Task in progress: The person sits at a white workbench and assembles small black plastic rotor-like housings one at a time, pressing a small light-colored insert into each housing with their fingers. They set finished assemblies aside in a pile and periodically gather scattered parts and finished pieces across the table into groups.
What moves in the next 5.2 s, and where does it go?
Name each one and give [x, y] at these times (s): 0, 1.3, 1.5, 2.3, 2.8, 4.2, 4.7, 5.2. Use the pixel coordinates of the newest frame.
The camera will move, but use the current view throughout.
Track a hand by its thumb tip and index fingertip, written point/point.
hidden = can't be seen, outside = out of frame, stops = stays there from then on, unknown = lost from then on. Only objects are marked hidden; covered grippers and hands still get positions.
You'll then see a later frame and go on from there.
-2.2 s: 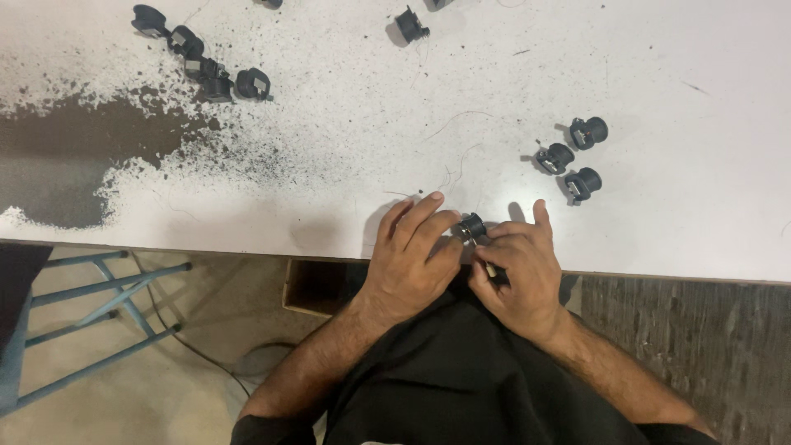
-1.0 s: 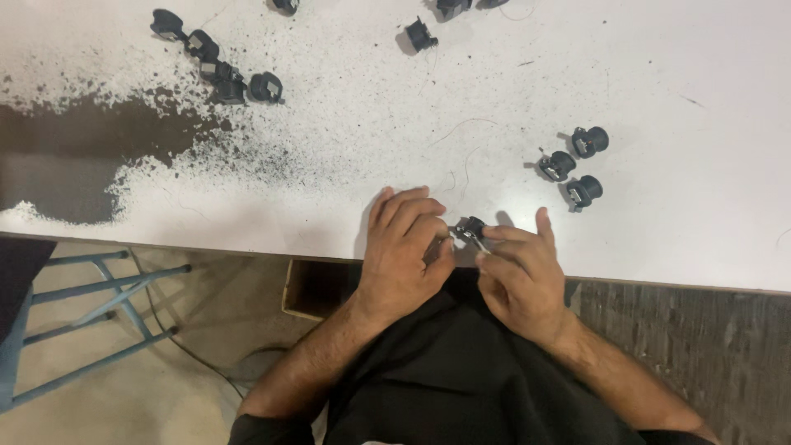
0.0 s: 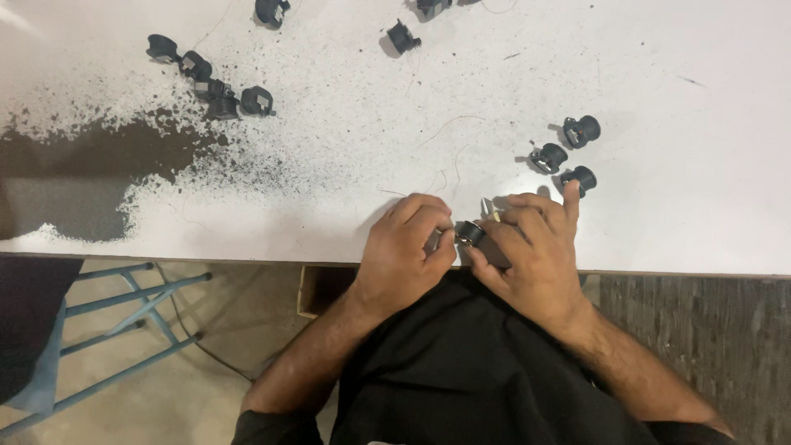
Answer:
small thread snips with cream handle: [492, 213] [563, 206] [530, 214] [493, 212] [488, 265] [476, 252] [486, 210] [476, 213]
black plastic spool housing: [468, 234] [564, 142] stops
black plastic spool housing: [256, 101] [256, 101] [269, 95] [464, 226] [466, 233] [462, 232] [458, 232] [458, 238]
left hand: [448, 239]/[443, 232] [316, 138]/[286, 127] [286, 97]/[249, 78] [452, 250]/[461, 231] [453, 247]/[452, 242] [452, 248]/[452, 248] [439, 244]/[438, 219] [448, 247]/[448, 243]
right hand: [473, 254]/[481, 224] [555, 204]/[562, 196] [532, 222]/[537, 217] [473, 246]/[484, 221] [481, 264]/[489, 254] [475, 260]/[477, 258] [470, 252]/[478, 218] [459, 256]/[467, 226]

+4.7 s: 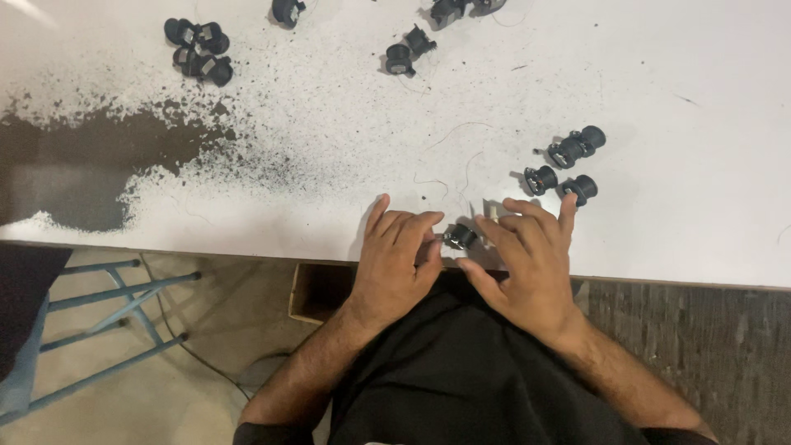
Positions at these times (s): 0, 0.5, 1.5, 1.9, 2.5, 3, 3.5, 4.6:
small thread snips with cream handle: [486, 216] [476, 219] [480, 256] [481, 256] [513, 194] [535, 181] [475, 197] [496, 262]
black plastic spool housing: [565, 151] [565, 151] [565, 151] [565, 151] [574, 145] [699, 31] stops
black plastic spool housing: [460, 236] [459, 241] [469, 241] [470, 241] [560, 166] [708, 59] stops
black plastic spool housing: [398, 59] [398, 59] [398, 59] [398, 59] [398, 59] [405, 60] [455, 219] [479, 229]
black plastic spool housing: [588, 140] [588, 140] [588, 140] [588, 140] [595, 137] [664, 21] stops
black plastic spool housing: [540, 179] [540, 179] [540, 179] [540, 179] [533, 172] [641, 39] stops
black plastic spool housing: [578, 189] [578, 189] [578, 189] [578, 189] [589, 185] [599, 182] [619, 181] [619, 181]
left hand: [439, 248]/[439, 224] [448, 251]/[448, 247] [454, 254]/[445, 250] [459, 254]/[452, 250] [458, 260]/[461, 247] [414, 76]/[407, 58] [442, 234]/[447, 204] [467, 245]/[464, 243]
right hand: [469, 257]/[478, 223] [457, 261]/[467, 231] [476, 268]/[480, 262] [482, 268]/[485, 262] [531, 212]/[530, 202] [536, 199]/[530, 193] [458, 251]/[463, 210] [488, 262]/[495, 254]

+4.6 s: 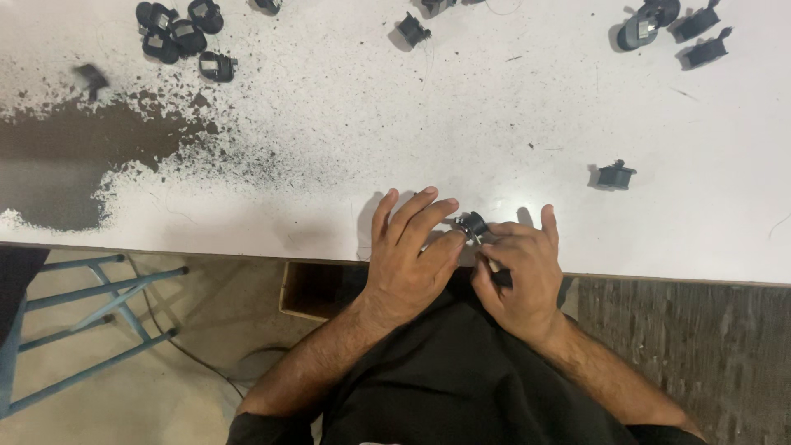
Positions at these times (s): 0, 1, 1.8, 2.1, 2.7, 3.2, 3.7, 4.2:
small thread snips with cream handle: [488, 257] [477, 252] [496, 201] [482, 207] [479, 210] [493, 211] [497, 264] [510, 256]
black plastic spool housing: [472, 226] [468, 229] [466, 226] [467, 230] [467, 233] [470, 235] [479, 233] [490, 225]
left hand: [459, 241]/[456, 239] [456, 244]/[456, 242] [448, 233]/[449, 210] [455, 237]/[451, 231] [457, 245]/[455, 235] [447, 240]/[445, 235] [465, 244]/[453, 240] [472, 231]/[461, 228]
right hand: [481, 258]/[487, 250] [478, 259]/[483, 261] [474, 251]/[489, 216] [465, 249]/[473, 219] [463, 253]/[473, 222] [475, 254]/[480, 223] [486, 263]/[496, 253] [500, 249]/[503, 240]

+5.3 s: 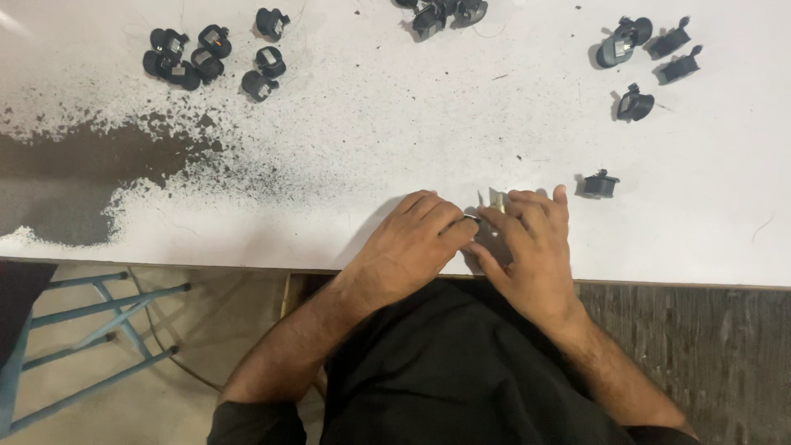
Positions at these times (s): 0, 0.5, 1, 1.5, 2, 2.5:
small thread snips with cream handle: [493, 201] [501, 231] [489, 262] [488, 264] [479, 254] [498, 205]
left hand: [454, 249]/[469, 228] [459, 253]/[452, 235] [454, 246]/[453, 242] [458, 246]/[458, 238] [453, 247]/[457, 244] [451, 244]/[448, 219]
right hand: [472, 250]/[484, 212] [484, 250]/[485, 241] [480, 258]/[485, 247] [480, 261]/[486, 255] [483, 259]/[484, 258] [479, 254]/[490, 217]

